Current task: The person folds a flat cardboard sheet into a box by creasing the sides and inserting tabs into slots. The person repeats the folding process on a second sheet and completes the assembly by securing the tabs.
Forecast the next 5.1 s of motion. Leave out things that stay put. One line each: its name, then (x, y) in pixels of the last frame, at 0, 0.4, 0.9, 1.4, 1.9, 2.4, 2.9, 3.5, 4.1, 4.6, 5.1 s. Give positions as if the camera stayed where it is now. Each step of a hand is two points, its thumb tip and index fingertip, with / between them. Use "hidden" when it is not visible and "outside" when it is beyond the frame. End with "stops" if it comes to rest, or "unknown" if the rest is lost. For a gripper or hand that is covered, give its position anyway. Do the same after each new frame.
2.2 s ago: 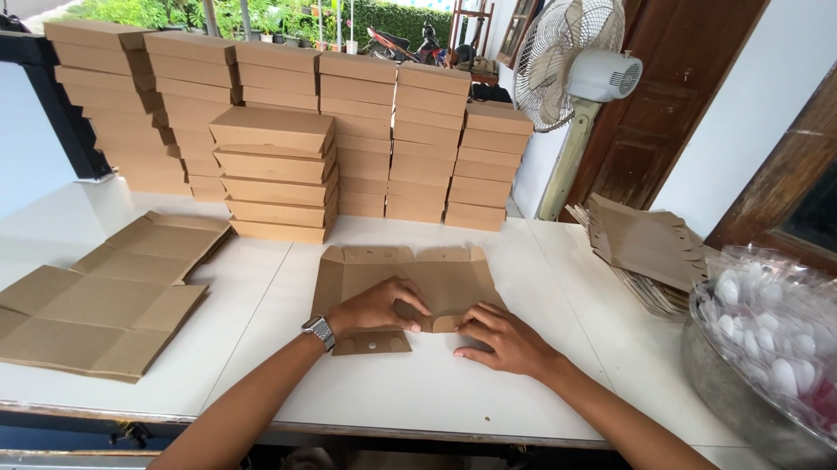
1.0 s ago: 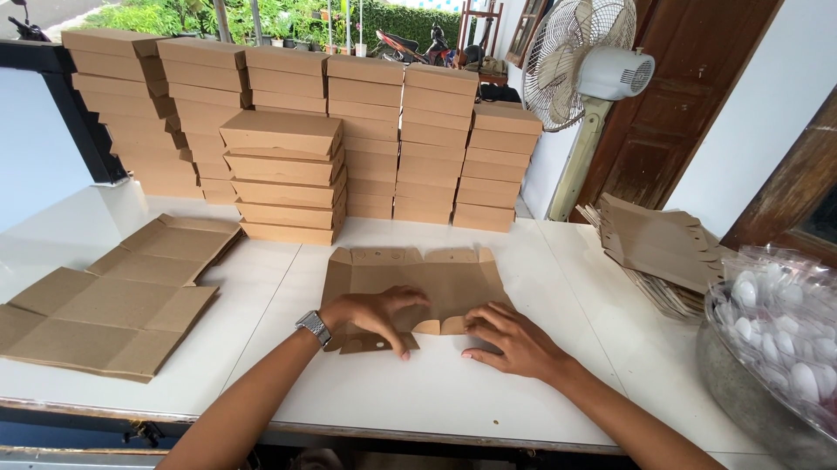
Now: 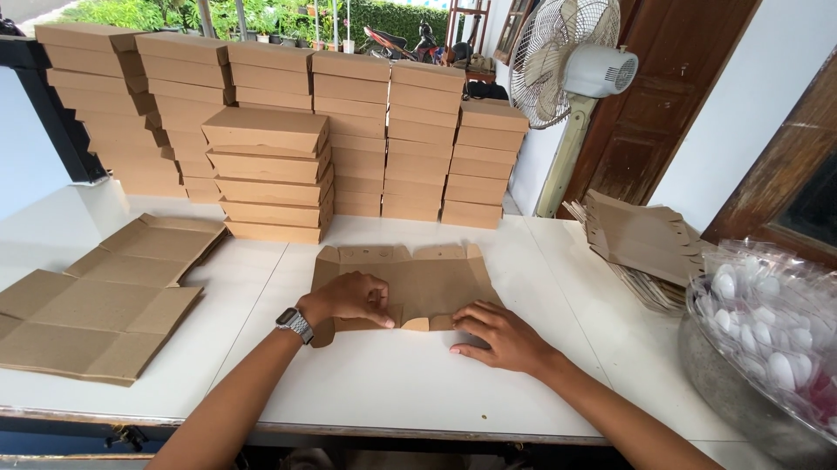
brown cardboard box blank: (405, 287) (408, 286) (409, 286) (429, 284) (431, 284) (431, 283) (432, 284) (433, 284) (432, 285) (433, 289) (436, 300)
left hand: (393, 328)/(382, 313) (379, 337)/(383, 316) (365, 337)/(350, 312) (368, 323)/(381, 292) (373, 329)/(375, 286) (356, 315)/(364, 278) (355, 327)/(360, 281) (359, 320)/(363, 278) (352, 264)/(357, 259) (354, 282)/(365, 272) (368, 282)/(362, 263)
right hand: (452, 349)/(454, 333) (454, 349)/(455, 333) (454, 347)/(456, 332) (457, 341)/(470, 330) (457, 340)/(471, 330) (458, 340)/(473, 330) (460, 339)/(473, 330) (459, 340)/(474, 330) (464, 331)/(469, 322) (515, 274)/(500, 303) (513, 291)/(511, 296)

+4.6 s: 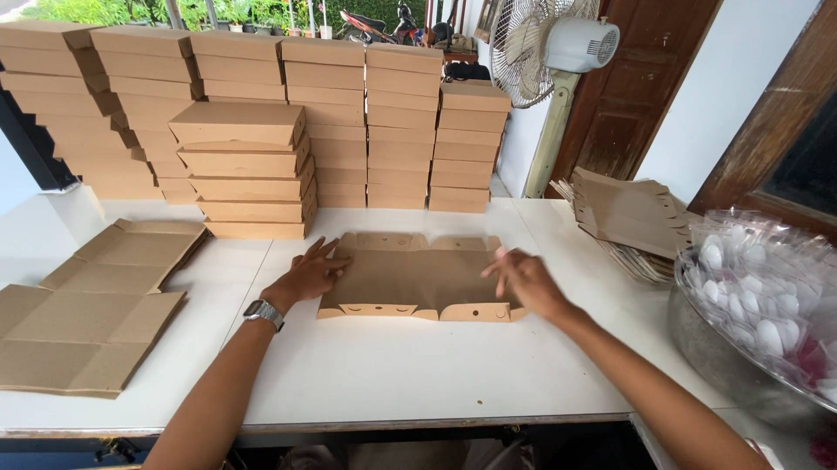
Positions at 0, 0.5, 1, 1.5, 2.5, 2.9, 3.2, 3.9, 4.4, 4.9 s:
brown cardboard box blank: (421, 277) (425, 288) (426, 310) (426, 310) (427, 312) (427, 314) (426, 315) (428, 317) stops
left hand: (341, 274)/(352, 263) (355, 274)/(349, 254) (355, 274)/(353, 255) (355, 274)/(353, 261) (356, 273)/(355, 260) (357, 273)/(356, 261) (357, 273)/(356, 262) (357, 273)/(355, 261) (356, 273)/(356, 258) (363, 272)/(369, 266)
right hand: (502, 257)/(488, 286) (502, 274)/(500, 279) (502, 280)/(506, 256) (494, 277)/(502, 283) (490, 278)/(505, 288) (489, 283)/(484, 257) (488, 283)/(484, 262) (470, 302)/(479, 300) (471, 301)/(462, 296) (460, 311)/(451, 300)

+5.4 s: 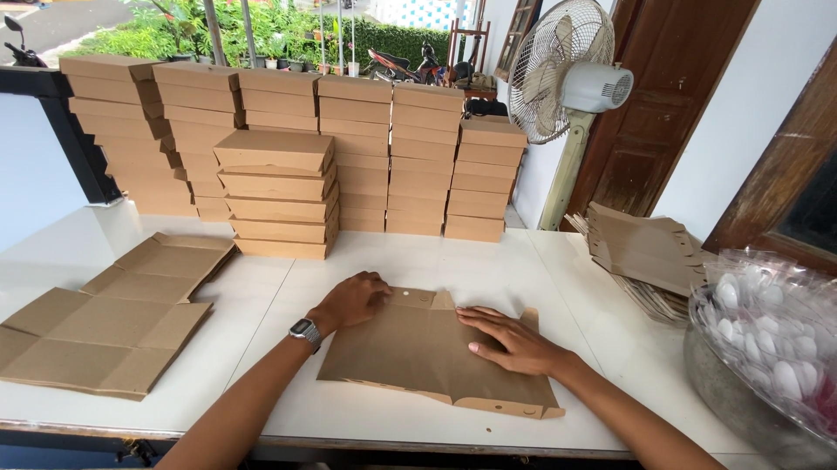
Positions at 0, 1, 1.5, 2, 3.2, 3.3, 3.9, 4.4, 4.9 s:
left hand: (385, 300)/(387, 297) (436, 323)/(442, 289) (442, 323)/(441, 294) (441, 327)/(445, 320) (446, 343)/(450, 318) (454, 345)/(454, 320) (446, 337)/(457, 311) (433, 327)/(434, 290) (439, 321)/(437, 288)

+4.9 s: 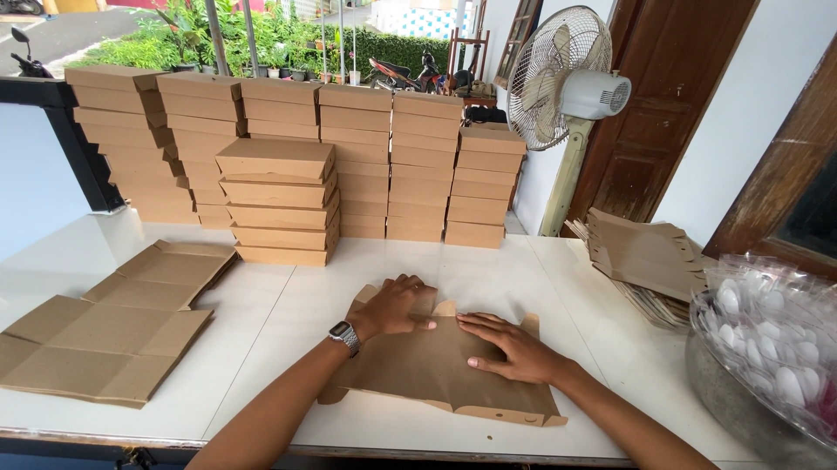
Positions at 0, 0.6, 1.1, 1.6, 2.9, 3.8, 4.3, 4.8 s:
left hand: (439, 328)/(436, 295) (427, 319)/(422, 292) (413, 310)/(410, 304) (430, 343)/(410, 320) (442, 377)/(425, 322) (361, 323)/(367, 283) (364, 329)/(363, 314) (365, 325)/(364, 299)

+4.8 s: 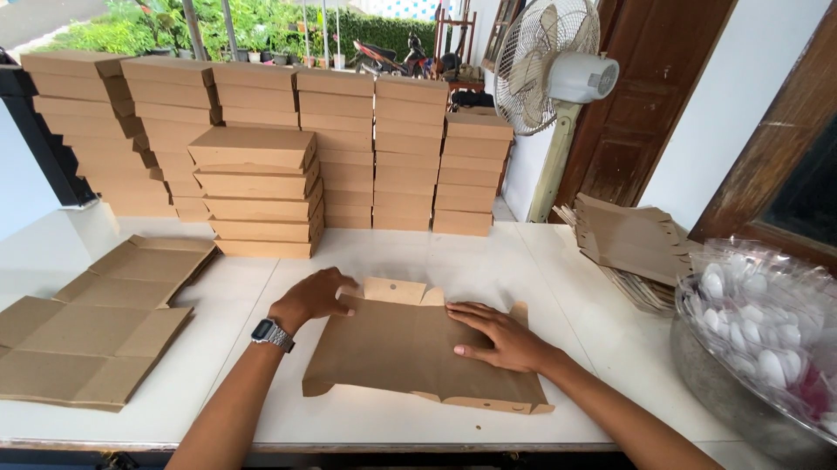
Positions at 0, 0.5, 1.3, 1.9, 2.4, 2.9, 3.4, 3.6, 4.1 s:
brown cardboard box blank: (430, 349) (440, 336) (441, 340) stops
left hand: (354, 315)/(353, 289) (363, 267)/(345, 287) (390, 284)/(383, 262) (386, 284)/(393, 257) (389, 258)/(399, 265) (393, 261)/(393, 241) (394, 262)/(395, 245) (394, 263)/(398, 259) (396, 262)/(394, 265)
right hand: (457, 347)/(446, 317) (458, 328)/(485, 333) (487, 288)/(506, 267) (487, 289)/(500, 257) (491, 290)/(498, 255) (490, 293)/(511, 249) (490, 293)/(507, 253) (491, 293)/(505, 254) (493, 292)/(500, 274)

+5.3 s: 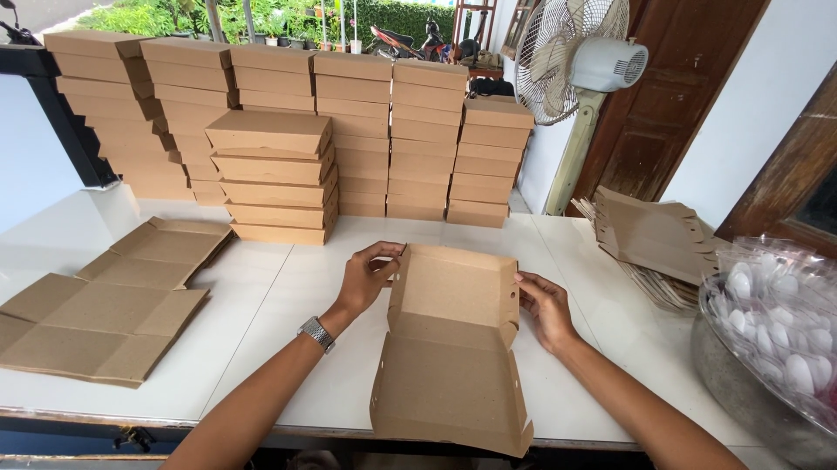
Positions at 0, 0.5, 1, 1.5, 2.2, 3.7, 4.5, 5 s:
brown cardboard box blank: (450, 334) (449, 334) (440, 321) (444, 317) (439, 305) (406, 300) (397, 296) (395, 296)
left hand: (398, 264)/(403, 250) (397, 265)/(400, 251) (388, 258)/(398, 245) (387, 256)/(400, 249) (406, 258)/(406, 235) (449, 238)/(450, 238) (445, 239)/(449, 233) (453, 248)/(449, 236)
right hand: (515, 278)/(511, 273) (519, 278)/(512, 274) (508, 271)/(504, 265) (519, 261)/(509, 260) (497, 250)/(503, 245) (472, 237)/(463, 244) (461, 241)/(458, 240) (457, 245)/(454, 245)

